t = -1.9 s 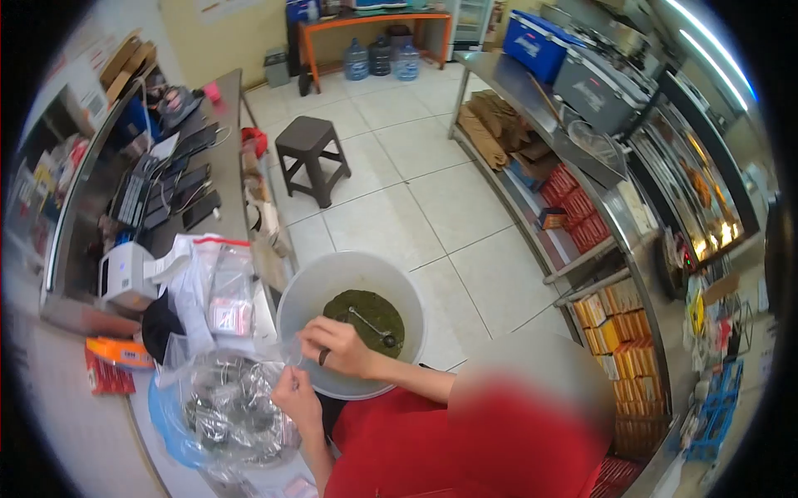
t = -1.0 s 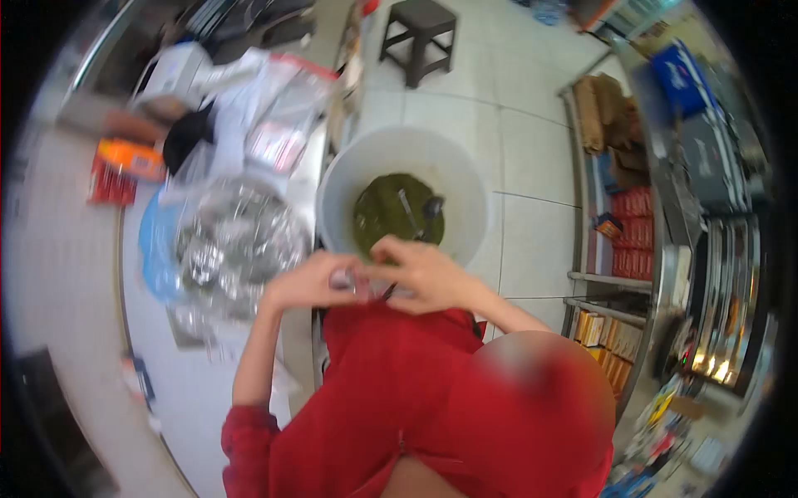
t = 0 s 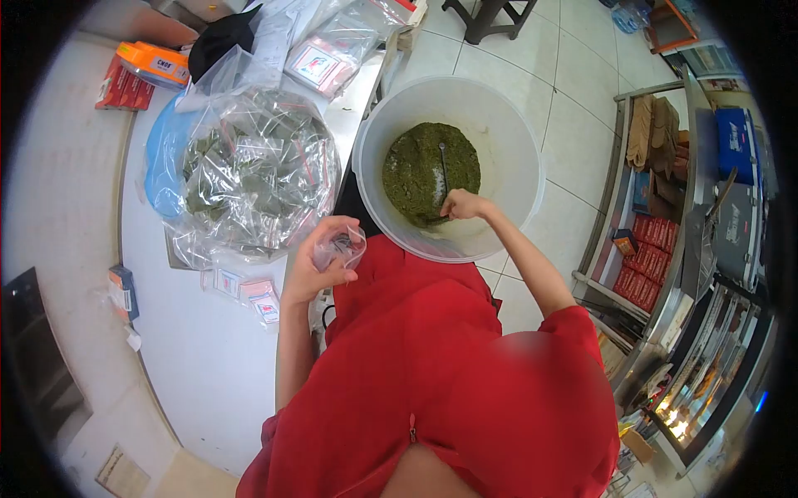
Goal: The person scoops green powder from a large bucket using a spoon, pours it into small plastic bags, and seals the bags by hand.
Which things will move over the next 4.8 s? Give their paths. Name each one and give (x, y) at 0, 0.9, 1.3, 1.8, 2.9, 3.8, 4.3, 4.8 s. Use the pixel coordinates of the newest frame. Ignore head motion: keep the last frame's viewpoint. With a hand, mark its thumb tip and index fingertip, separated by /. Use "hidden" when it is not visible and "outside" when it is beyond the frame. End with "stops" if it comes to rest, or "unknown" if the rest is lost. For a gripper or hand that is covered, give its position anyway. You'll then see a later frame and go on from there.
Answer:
black long-handled spoon: (439, 220) (467, 180) (465, 236) (486, 181) (435, 204) (496, 199) (495, 200) (463, 212)
small clear zip bag: (339, 249) (408, 167) (411, 168) (435, 181) hidden hidden hidden hidden
small clear zip bag: hidden hidden hidden hidden hidden (401, 175) (415, 147) (390, 168)
left hand: (360, 278)/(352, 220) (439, 173)/(404, 140) (425, 177)/(407, 146) (417, 169)/(419, 157) (227, 208)/(172, 166) (380, 183)/(361, 168) (323, 169)/(328, 154) (409, 196)/(399, 189)
right hand: (451, 215)/(440, 212) (499, 224)/(496, 209) (469, 240)/(464, 230) (463, 168)/(459, 161) (399, 199)/(400, 191) (443, 182)/(449, 165) (438, 184)/(450, 169) (422, 200)/(428, 188)

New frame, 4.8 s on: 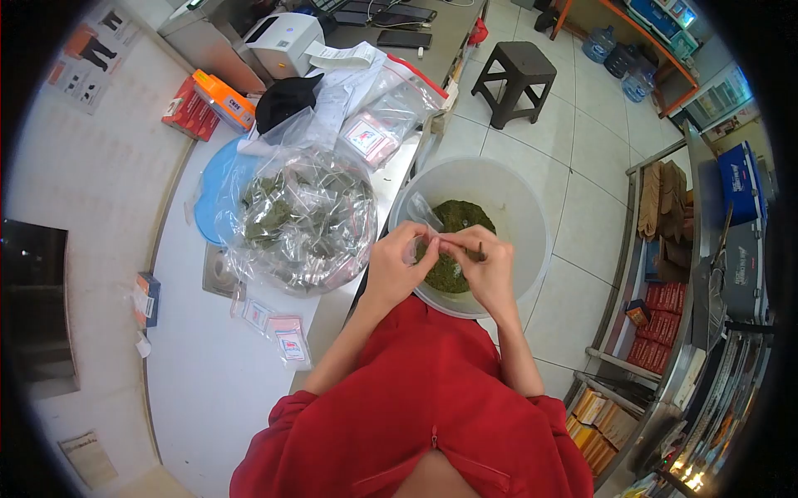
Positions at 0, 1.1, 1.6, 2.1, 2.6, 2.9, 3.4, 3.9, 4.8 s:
black long-handled spoon: (476, 254) (487, 285) (457, 261) (452, 279) (480, 246) (491, 231) (491, 285) (502, 234) (492, 243)
small clear zip bag: (424, 218) (425, 275) (398, 315) (397, 310) (422, 244) (446, 227) (438, 217) (461, 236) (436, 249)
left hand: (436, 240)/(429, 234) (435, 284)/(444, 255) (398, 340)/(420, 319) (397, 335)/(416, 302) (436, 259)/(430, 229) (458, 233)/(444, 207) (447, 222)/(439, 200) (450, 220)/(457, 216) (434, 242)/(431, 239)
right hand: (446, 244)/(451, 234) (466, 293)/(447, 273) (453, 266)/(450, 264) (469, 275)/(463, 276) (504, 266)/(495, 255) (516, 264)/(512, 244) (499, 283)/(491, 266) (482, 223)/(482, 213) (458, 248)/(459, 241)

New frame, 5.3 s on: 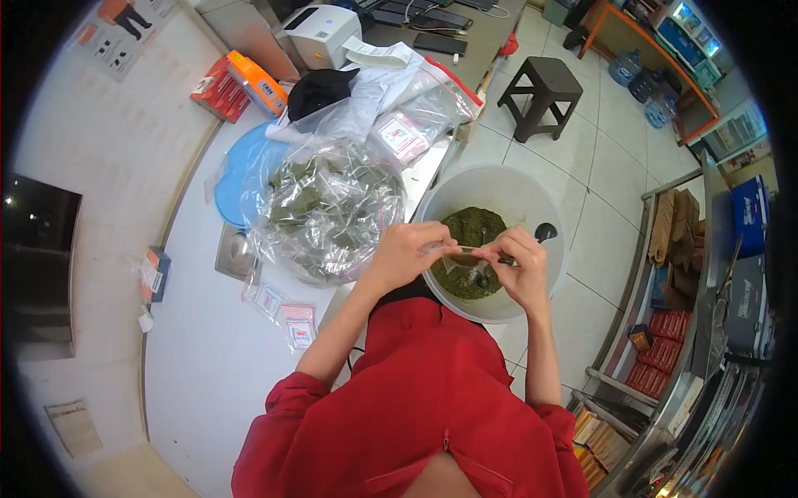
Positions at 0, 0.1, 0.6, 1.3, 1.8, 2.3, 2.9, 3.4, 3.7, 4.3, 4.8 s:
black long-handled spoon: (521, 250) (510, 245) (466, 249) (507, 252) (512, 258) (495, 268) (518, 263) (517, 269) (512, 283) (464, 252) (462, 285)
small clear zip bag: (464, 263) (451, 250) hidden hidden hidden hidden hidden hidden hidden hidden hidden
small clear zip bag: hidden hidden (424, 242) (462, 263) (461, 223) (460, 229) (486, 227) (482, 235) (454, 252) (424, 316) (411, 288)
left hand: (447, 248)/(445, 244) (431, 238)/(420, 234) (418, 222)/(422, 201) (460, 253)/(469, 248) (457, 243)/(455, 239) (473, 246)/(467, 239) (480, 243)/(471, 243) (463, 222)/(466, 237) (459, 234)/(451, 224) (420, 335)/(450, 315) (409, 303)/(425, 284)
right hand: (492, 253)/(489, 251) (481, 246)/(475, 239) (428, 253)/(436, 244) (480, 251)/(483, 229) (471, 254)/(477, 240) (481, 250)/(484, 238) (496, 237)/(499, 229) (499, 243)/(502, 234) (484, 282)/(477, 262) (467, 253)/(465, 253) (475, 283)/(475, 284)

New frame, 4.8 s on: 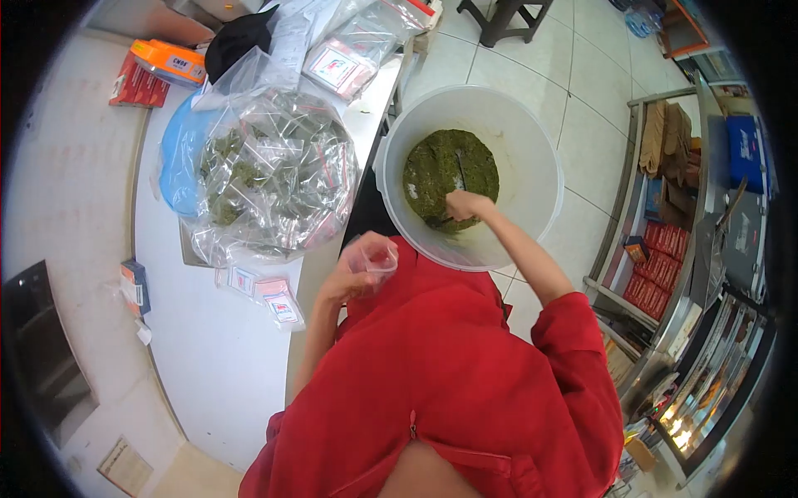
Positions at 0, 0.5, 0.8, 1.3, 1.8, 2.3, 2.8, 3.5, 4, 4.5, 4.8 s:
black long-handled spoon: (441, 218) (433, 214) (460, 219) (496, 182) (514, 180) (509, 175) (507, 200) (515, 177) (481, 201) (494, 222) (474, 232)
small clear zip bag: (374, 260) (395, 274) (396, 272) (432, 179) (449, 159) (463, 180) (446, 209) (274, 174) hidden hidden hidden
small clear zip bag: hidden hidden hidden hidden hidden hidden hidden hidden (419, 205) (437, 166) (402, 182)
left hand: (372, 283)/(391, 248) (392, 302)/(414, 263) (401, 302)/(413, 260) (450, 196)/(426, 167) (466, 172)/(441, 145) (450, 176)/(460, 168) (436, 194)/(434, 192) (263, 189)/(248, 181) (407, 189)/(419, 168) (432, 202)/(437, 198) (426, 195)/(422, 197)
right hand: (455, 214)/(456, 214) (442, 212)/(442, 211) (476, 213)/(468, 214) (518, 211)/(511, 197) (529, 226)/(527, 203) (492, 172)/(485, 165) (467, 197)/(469, 189) (487, 172)/(476, 156) (434, 201)/(437, 192) (448, 209)/(454, 195) (441, 207)/(442, 193)

